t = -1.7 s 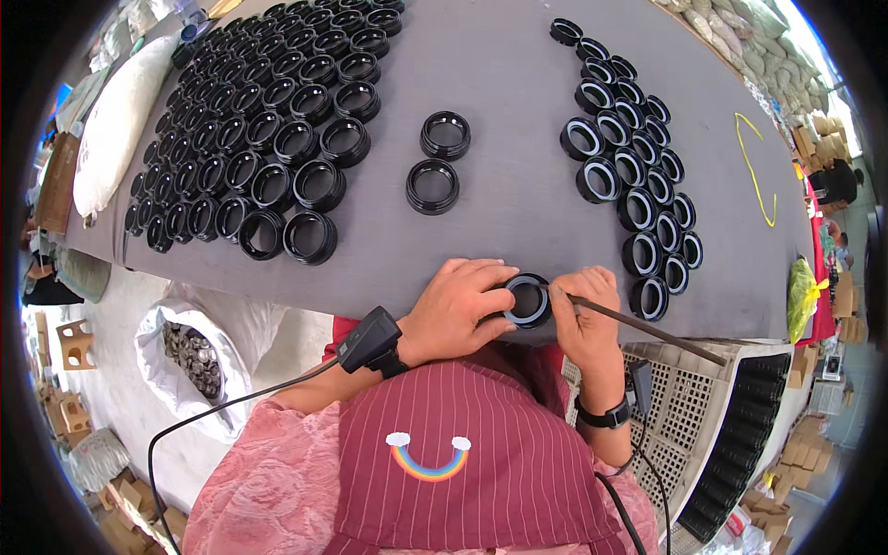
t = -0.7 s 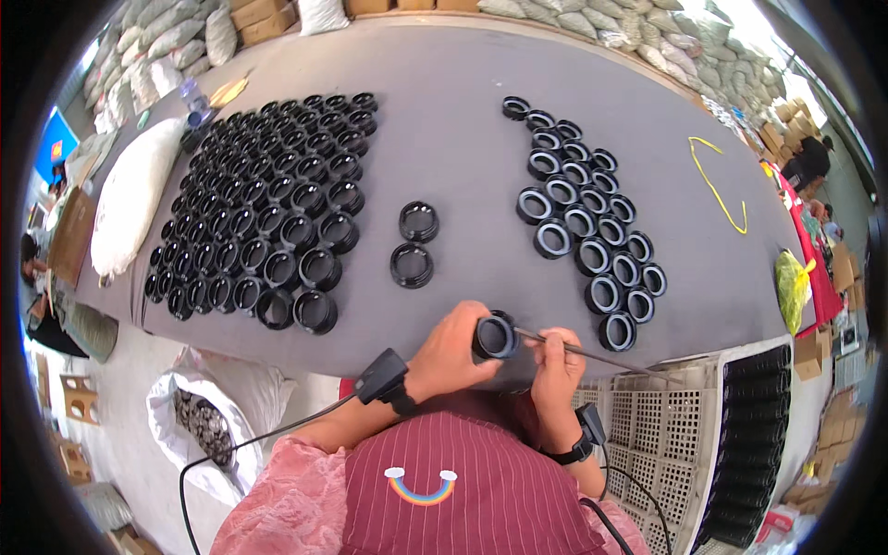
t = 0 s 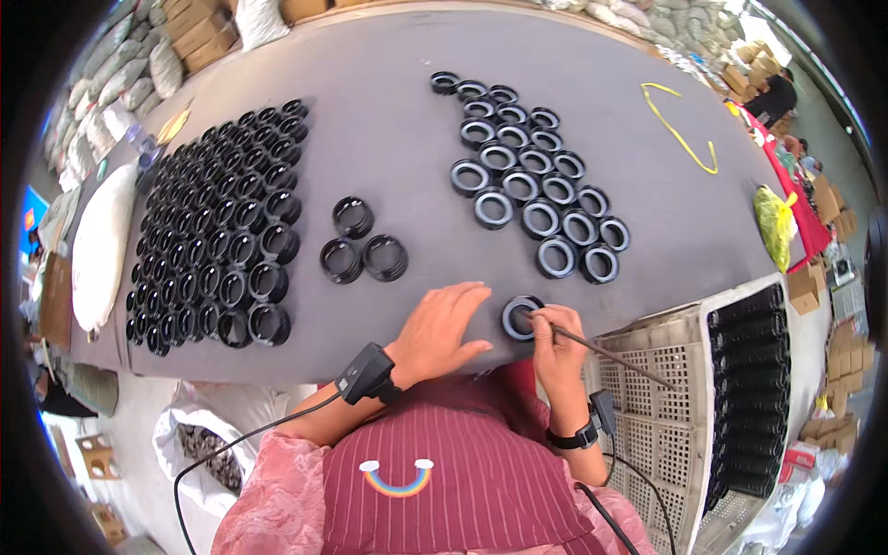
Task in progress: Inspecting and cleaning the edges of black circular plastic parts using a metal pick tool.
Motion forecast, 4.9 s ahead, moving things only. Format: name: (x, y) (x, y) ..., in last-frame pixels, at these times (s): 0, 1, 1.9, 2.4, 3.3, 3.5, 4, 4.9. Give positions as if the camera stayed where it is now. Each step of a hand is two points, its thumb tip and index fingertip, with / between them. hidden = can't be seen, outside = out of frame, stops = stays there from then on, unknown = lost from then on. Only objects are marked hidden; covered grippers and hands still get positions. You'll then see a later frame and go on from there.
metal pick tool: (605, 352) (545, 346) (542, 363) (626, 291) (571, 335) (565, 340) (565, 290) (572, 333)
black plastic ring: (523, 318) (456, 331) (448, 330) (364, 301) (337, 265) stops
black plastic ring: (556, 257) (556, 257) (556, 257) (554, 258) (464, 324) (462, 325) (465, 325) (440, 326)
left hand: (483, 343)/(484, 290) (444, 361)/(442, 342) (450, 359)/(439, 317) (377, 325)/(370, 283) (456, 354)/(450, 321) (458, 354)/(451, 328) (459, 353)/(452, 331) (457, 343)/(440, 291)
right hand: (539, 319)/(539, 315) (464, 336)/(463, 329) (453, 337)/(450, 337) (573, 254)/(570, 253) (493, 313)/(488, 309) (477, 314)/(477, 311) (484, 332)/(486, 334) (525, 310)/(512, 309)

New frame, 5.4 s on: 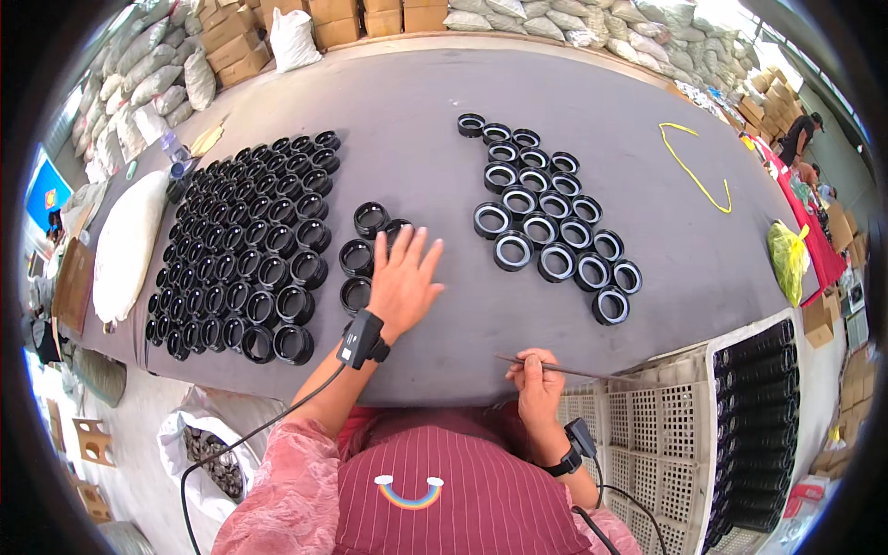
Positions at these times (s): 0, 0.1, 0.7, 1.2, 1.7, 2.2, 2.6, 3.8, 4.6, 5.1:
metal pick tool: (576, 372) (574, 374) (579, 376) (572, 394) (579, 357) (554, 383) (549, 315) (582, 364) (589, 390) (567, 367)
black plastic ring: (512, 251) (512, 251) (478, 355) (470, 371) (470, 369) (468, 369) (468, 369) hidden (416, 295) (416, 295)
black plastic ring: (491, 221) (491, 221) (491, 221) (491, 221) (491, 221) (491, 221) (491, 221) (492, 223) (486, 365) (485, 363)
left hand: (433, 283)/(435, 241) (480, 281)/(479, 231) (476, 385)/(486, 327) (459, 398)/(457, 378) (460, 396)/(459, 378) (462, 395)/(459, 375) (459, 394)/(458, 372) (496, 241)/(490, 195) (474, 392)/(475, 377) (474, 389)/(474, 372)
right hand: (531, 356)/(520, 356) (529, 357)/(518, 357) (538, 361)/(528, 359) (494, 361)/(492, 358) (498, 373)/(501, 377) (479, 370)/(475, 367) (486, 366)/(488, 372) (522, 368)/(516, 377) (517, 359)/(515, 359) (490, 369)/(491, 370)

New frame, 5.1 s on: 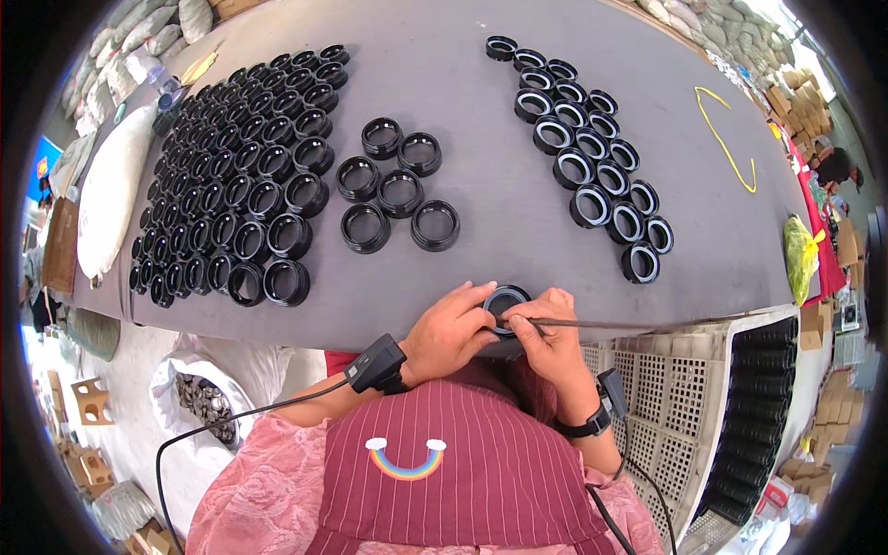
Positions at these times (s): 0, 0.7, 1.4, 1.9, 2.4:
metal pick tool: (597, 325) (591, 250) (637, 309) (631, 208) (600, 295)
black plastic ring: (506, 309) (509, 311) (431, 295) (405, 266) (392, 249)
black plastic ring: (591, 205) (591, 205) (591, 205) (575, 221) (494, 300)
left hand: (491, 338)/(493, 318) (494, 338)/(493, 321) (422, 279)/(409, 278) (414, 296)/(396, 255) (479, 330)/(479, 312)
right hand: (513, 318)/(513, 319) (530, 298)/(536, 301) (577, 288)/(562, 291) (577, 218)/(576, 220) (519, 303)/(512, 305)

